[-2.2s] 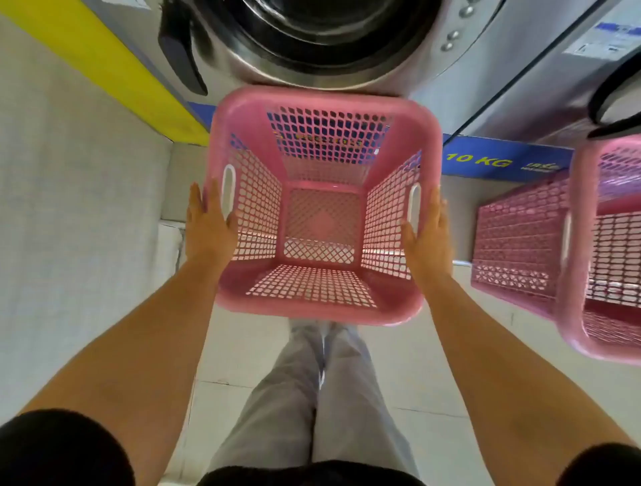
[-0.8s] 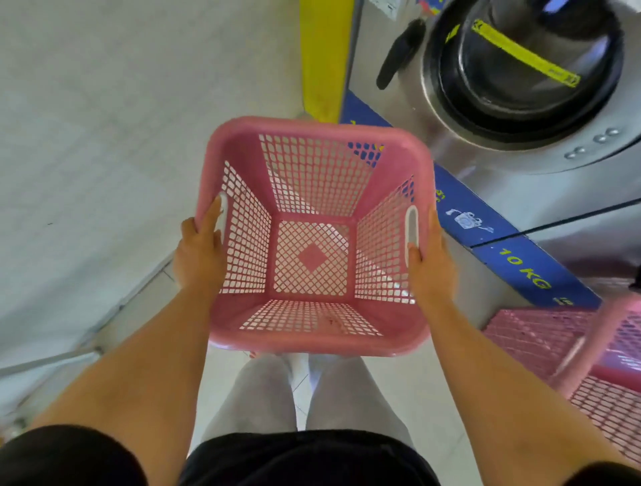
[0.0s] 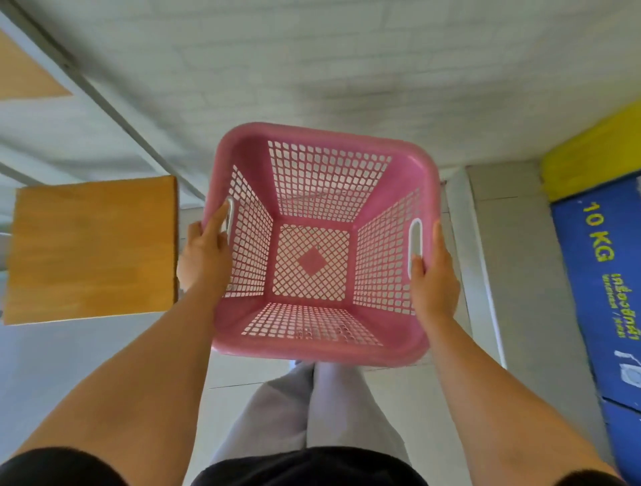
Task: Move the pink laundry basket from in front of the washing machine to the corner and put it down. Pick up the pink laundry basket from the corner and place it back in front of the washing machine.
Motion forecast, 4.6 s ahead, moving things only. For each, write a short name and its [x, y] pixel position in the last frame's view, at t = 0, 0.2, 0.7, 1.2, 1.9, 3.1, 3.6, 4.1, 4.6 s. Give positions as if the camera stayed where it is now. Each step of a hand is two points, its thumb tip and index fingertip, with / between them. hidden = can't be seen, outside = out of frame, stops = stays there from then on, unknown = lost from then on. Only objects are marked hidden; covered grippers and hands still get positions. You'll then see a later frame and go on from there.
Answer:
pink square laundry basket: [322, 243] [304, 243] [293, 240] [292, 232] [292, 216] stops
left hand: [219, 232]/[222, 205] [196, 237]/[199, 212] [201, 251]/[202, 216] [208, 238]/[206, 206] [238, 244]/[226, 227] [499, 479]/[498, 431] outside outside outside
right hand: [418, 250]/[441, 222] [383, 237]/[400, 207] [354, 230]/[363, 204] [346, 217]/[354, 193] [345, 246]/[360, 223] outside outside outside outside

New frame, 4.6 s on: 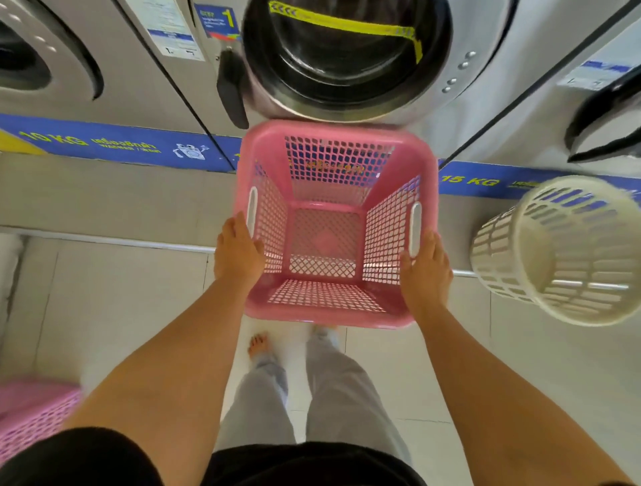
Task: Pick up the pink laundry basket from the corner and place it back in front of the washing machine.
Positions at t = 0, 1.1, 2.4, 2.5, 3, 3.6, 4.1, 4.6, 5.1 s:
pink square laundry basket: [335, 225] [302, 270] outside outside outside outside outside outside outside
left hand: [258, 240]/[238, 214] [199, 280]/[182, 243] unknown
right hand: [408, 253]/[432, 230] [388, 251]/[394, 210] outside outside outside outside outside outside outside

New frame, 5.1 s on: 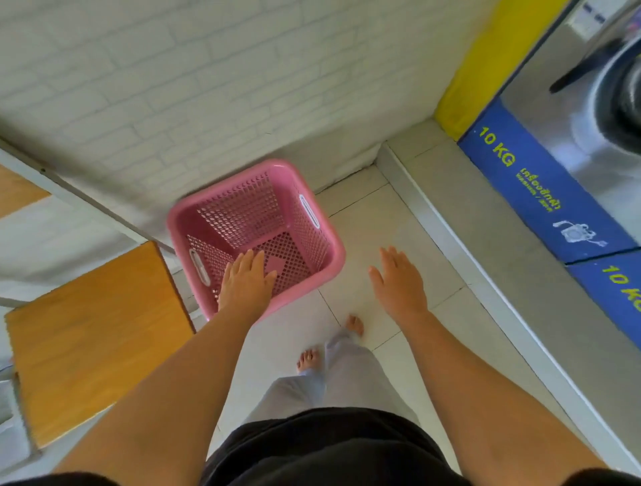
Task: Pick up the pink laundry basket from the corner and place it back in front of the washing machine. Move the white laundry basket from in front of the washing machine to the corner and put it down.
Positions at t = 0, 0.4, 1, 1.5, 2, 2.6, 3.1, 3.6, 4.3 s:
left hand: [272, 269]/[259, 251] [401, 291]/[395, 268] outside outside outside outside outside outside outside
right hand: [374, 268]/[384, 248] [512, 352]/[524, 339] outside outside outside outside outside outside outside

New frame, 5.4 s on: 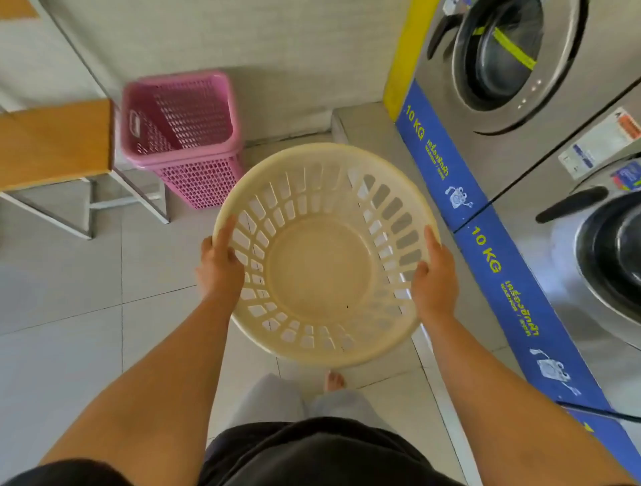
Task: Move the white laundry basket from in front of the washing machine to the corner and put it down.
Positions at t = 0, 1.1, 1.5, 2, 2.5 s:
round white laundry basket: [327, 255] [303, 109] [302, 111] [298, 133] [295, 141]
left hand: [223, 248]/[227, 216] [237, 90]/[240, 71] [251, 101]/[250, 85] [256, 130]/[256, 116] [262, 136]/[256, 126]
right hand: [425, 265]/[429, 227] [364, 91]/[364, 70] [350, 88]/[348, 72] [338, 116]/[334, 101] [329, 126]/[329, 112]

